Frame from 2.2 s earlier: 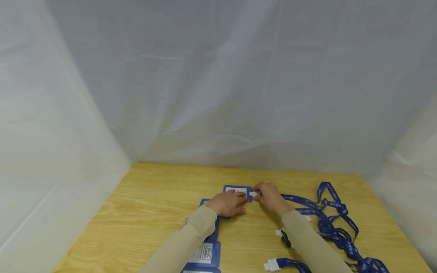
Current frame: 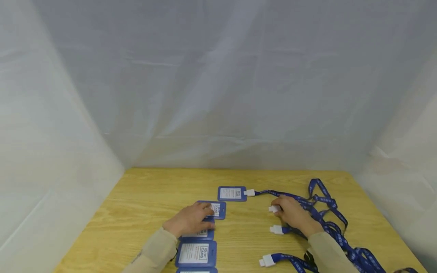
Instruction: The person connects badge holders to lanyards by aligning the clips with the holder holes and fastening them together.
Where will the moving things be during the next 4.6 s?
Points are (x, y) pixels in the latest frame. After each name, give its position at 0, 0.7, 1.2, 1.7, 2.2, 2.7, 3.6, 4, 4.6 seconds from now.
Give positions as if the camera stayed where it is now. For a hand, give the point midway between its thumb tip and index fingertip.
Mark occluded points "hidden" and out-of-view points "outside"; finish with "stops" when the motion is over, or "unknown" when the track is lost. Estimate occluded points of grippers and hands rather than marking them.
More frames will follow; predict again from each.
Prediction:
blue badge holder: (212, 209) (215, 209) (219, 209) (223, 210) (225, 209) (226, 210) (229, 210) stops
blue lanyard with white clip: (315, 215) (316, 217) (315, 217) (314, 216) (313, 217) (312, 216) (309, 218) stops
left hand: (210, 217) (214, 218) (219, 219) (222, 218) (224, 219) (225, 219) (229, 220) stops
right hand: (265, 207) (263, 204) (260, 204) (257, 205) (254, 205) (253, 206) (251, 207) (250, 207) (246, 206)

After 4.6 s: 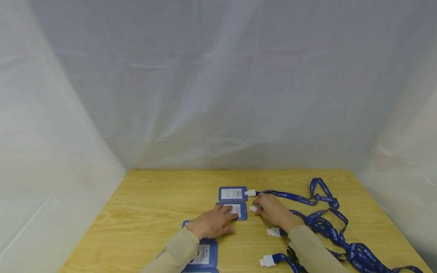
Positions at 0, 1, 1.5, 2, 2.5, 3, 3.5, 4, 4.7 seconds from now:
blue lanyard with white clip: (307, 218) (304, 217) (305, 218) (308, 217) (304, 213) (306, 216) (304, 216) (317, 211) (317, 211)
left hand: (232, 220) (234, 221) (237, 221) (239, 221) (239, 219) (239, 219) (240, 218) (241, 216) (223, 212)
right hand: (247, 206) (246, 207) (246, 208) (248, 207) (244, 207) (244, 207) (245, 210) (261, 204) (277, 217)

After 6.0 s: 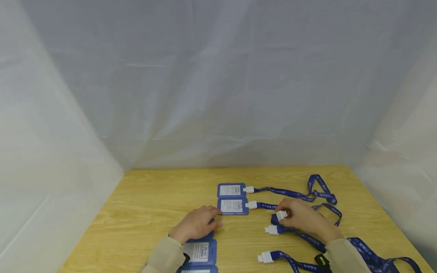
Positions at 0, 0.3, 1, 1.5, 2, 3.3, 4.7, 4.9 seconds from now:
blue badge holder: (197, 231) (198, 232) (198, 228) (199, 228) (201, 227) (216, 228) (224, 228) (226, 228)
blue lanyard with white clip: (320, 230) (320, 230) (321, 222) stops
left hand: (216, 216) (217, 217) (206, 220) (202, 232) (203, 233) (218, 236) (225, 235) (226, 236)
right hand: (269, 214) (268, 217) (260, 212) (260, 211) (259, 213) (256, 215) (252, 219) (251, 220)

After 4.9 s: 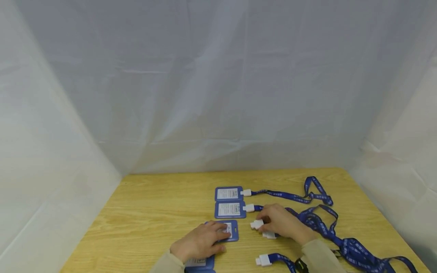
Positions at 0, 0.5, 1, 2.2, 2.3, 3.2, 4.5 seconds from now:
blue badge holder: (223, 231) (224, 230) (228, 231) (232, 230) (232, 230) (243, 235) (232, 225)
left hand: (224, 239) (225, 239) (229, 240) (234, 240) (234, 240) (245, 245) (236, 236)

